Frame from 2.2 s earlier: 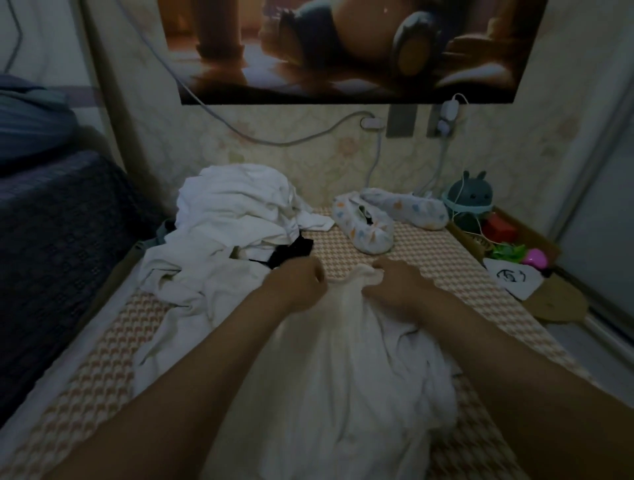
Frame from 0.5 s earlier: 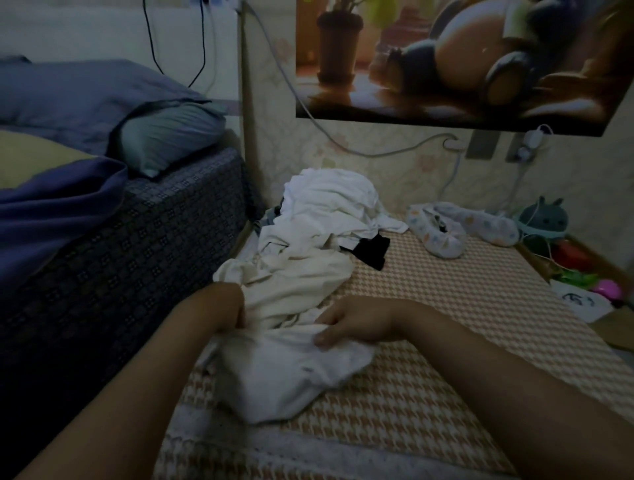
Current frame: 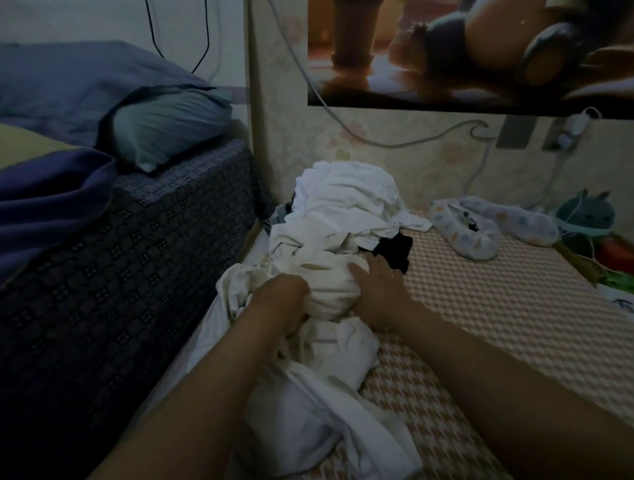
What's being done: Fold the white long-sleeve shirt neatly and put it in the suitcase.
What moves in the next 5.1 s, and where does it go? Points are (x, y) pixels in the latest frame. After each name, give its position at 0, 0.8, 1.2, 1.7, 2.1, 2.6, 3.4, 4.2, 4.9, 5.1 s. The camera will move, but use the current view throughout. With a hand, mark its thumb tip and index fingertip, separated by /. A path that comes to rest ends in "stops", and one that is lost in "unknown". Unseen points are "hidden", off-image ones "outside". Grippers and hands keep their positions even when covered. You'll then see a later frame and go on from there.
white long-sleeve shirt: (302, 346) (312, 335) (374, 323) (411, 331) (400, 334) (398, 307) (383, 321) (376, 298) (388, 305) (386, 305)
left hand: (299, 311)/(301, 287) (282, 248)/(296, 245) (396, 264)/(402, 259) (414, 285)/(429, 268) (377, 291)/(374, 281) (353, 224)/(354, 224) (337, 401)/(347, 345) (359, 338)/(368, 321) (356, 335)/(328, 272) (351, 318)/(342, 291)
right hand: (348, 301)/(352, 264) (359, 234)/(350, 237) (471, 289)/(467, 246) (510, 294)/(494, 287) (448, 310)/(451, 287) (474, 242)/(474, 246) (421, 375)/(397, 327) (430, 333)/(412, 302) (399, 383)/(384, 324) (415, 350)/(399, 345)

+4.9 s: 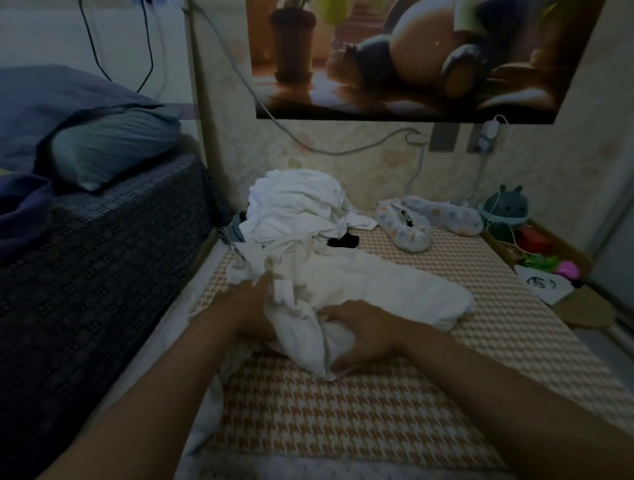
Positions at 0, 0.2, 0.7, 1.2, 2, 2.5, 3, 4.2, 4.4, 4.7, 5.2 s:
white long-sleeve shirt: (322, 297) (321, 297) (338, 322) (326, 349) (341, 327) (364, 325) (373, 333) (340, 309) (335, 313) (334, 317) (354, 326)
left hand: (293, 324)/(272, 273) (290, 311)/(284, 288) (308, 395)/(318, 327) (251, 403)/(261, 381) (429, 323)/(413, 312) (492, 320)/(499, 322) (335, 257)/(335, 243) (230, 225)/(225, 228) (206, 240)/(205, 235) (268, 287)/(267, 268) (258, 299)/(250, 297)
right hand: (329, 362)/(320, 314) (346, 333)/(334, 331) (375, 333)/(366, 309) (374, 417)/(362, 421) (450, 276)/(450, 275) (490, 283)/(487, 280) (406, 270)/(416, 264) (280, 273)/(284, 253) (283, 271)/(292, 253) (284, 274)/(291, 257) (281, 334)/(285, 295)

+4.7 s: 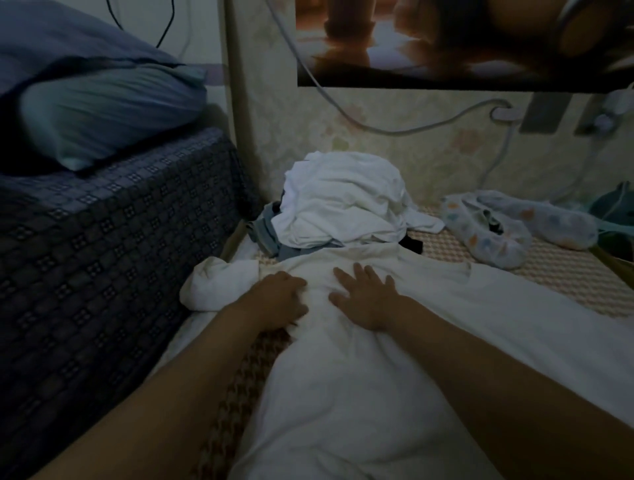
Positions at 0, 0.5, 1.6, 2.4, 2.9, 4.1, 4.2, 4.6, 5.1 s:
white long-sleeve shirt: (396, 356) (445, 395) outside outside (462, 387) (410, 352) (403, 341) (428, 339) (407, 349)
left hand: (307, 308)/(306, 280) (299, 339)/(286, 331) outside outside (492, 430)/(491, 381) (304, 251)/(312, 255) (299, 220)/(305, 215) (325, 284)/(304, 278) (315, 264)/(328, 247)
right hand: (329, 291)/(337, 266) (332, 397)/(336, 331) outside outside (597, 385)/(553, 339) (444, 274)/(441, 277) (447, 254)/(442, 252) (372, 313)/(364, 289) (409, 301)/(406, 279)

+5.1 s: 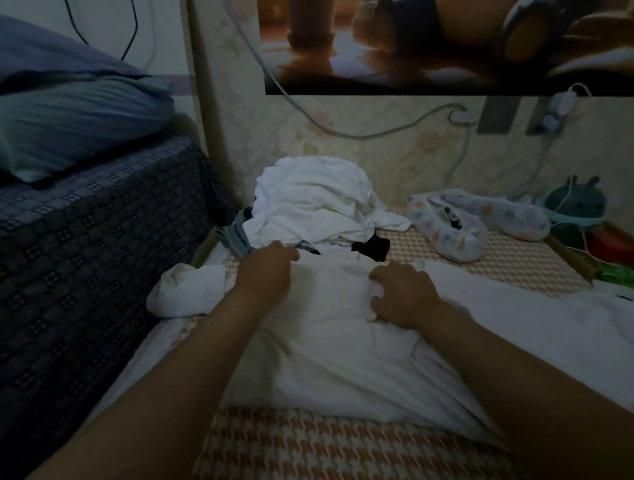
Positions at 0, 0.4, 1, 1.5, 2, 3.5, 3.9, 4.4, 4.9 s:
white long-sleeve shirt: (371, 341) (387, 345) (403, 342) (393, 341) (395, 342) (396, 340) (405, 344) (387, 343) (360, 338)
left hand: (280, 264)/(294, 248) (344, 283)/(349, 265) (406, 360)/(414, 351) (417, 348)/(431, 327) (432, 337)/(447, 322) (441, 359)/(413, 339) (398, 255)/(381, 245) (324, 268)/(329, 273) (292, 260)/(291, 267)
right hand: (373, 296)/(371, 275) (413, 280)/(417, 277) (488, 325)/(472, 314) (532, 310)/(504, 297) (496, 376)/(482, 348) (518, 270)/(519, 289) (510, 277)/(523, 269) (400, 281)/(395, 261) (390, 253)/(391, 254)

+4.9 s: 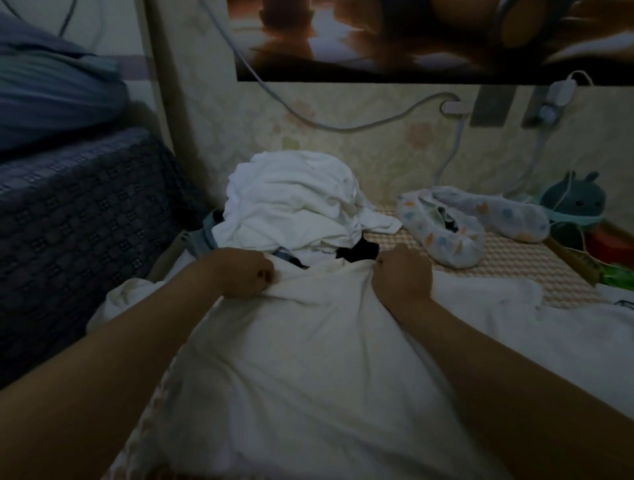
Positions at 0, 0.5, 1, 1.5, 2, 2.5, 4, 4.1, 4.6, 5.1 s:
white long-sleeve shirt: (347, 361) (357, 356) (382, 361) (390, 385) (392, 388) (400, 394) (389, 366) (393, 364) (431, 376) (406, 381)
left hand: (266, 271)/(266, 279) (249, 260)/(259, 256) (203, 336)/(199, 344) (196, 373)/(207, 346) outside/(399, 459) (465, 433)/(442, 449) (576, 318)/(555, 291) (608, 354)/(577, 315) (616, 307)/(618, 290) (534, 312)/(516, 292)
right hand: (379, 261)/(380, 261) (346, 281)/(335, 275) (298, 367)/(297, 330) (351, 425)/(346, 379) (604, 375)/(603, 395) (600, 383)/(576, 360) (613, 316)/(627, 311) (618, 333)/(628, 338) (633, 305)/(630, 306) (566, 343)/(597, 363)

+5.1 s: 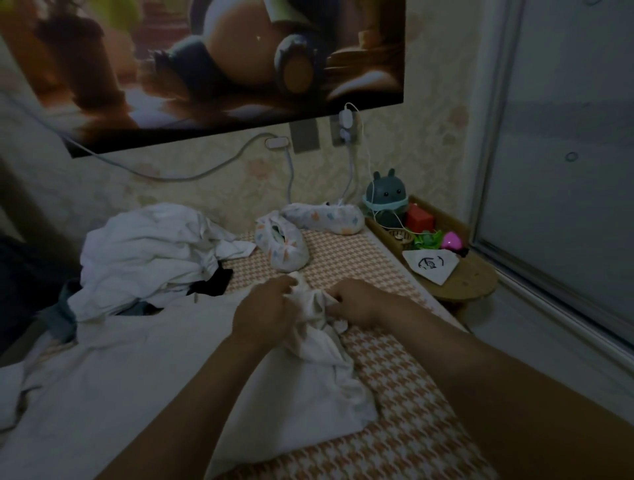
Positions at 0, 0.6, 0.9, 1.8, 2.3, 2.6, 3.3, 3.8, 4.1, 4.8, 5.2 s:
white long-sleeve shirt: (203, 376) (225, 368) (194, 378) (166, 394) (166, 400) (172, 393) (177, 394) (203, 384) (184, 384) (192, 389) (202, 386)
left hand: (292, 295)/(294, 282) (355, 250)/(359, 233) (351, 277)/(336, 269) (220, 408)/(221, 360) (70, 423)/(61, 437) (98, 440)/(75, 414) (108, 389)/(115, 373) (149, 350)/(159, 318) (222, 395)/(233, 339) (214, 358)/(223, 342) (180, 370)/(178, 342)
right hand: (327, 308)/(340, 316) (390, 259)/(401, 276) (334, 232)/(341, 247) (245, 401)/(240, 354) (262, 380)/(245, 376) (205, 407)/(180, 388) (241, 326)/(230, 313) (292, 302)/(287, 272) (290, 380)/(265, 328) (250, 349)/(247, 313) (279, 324)/(292, 296)

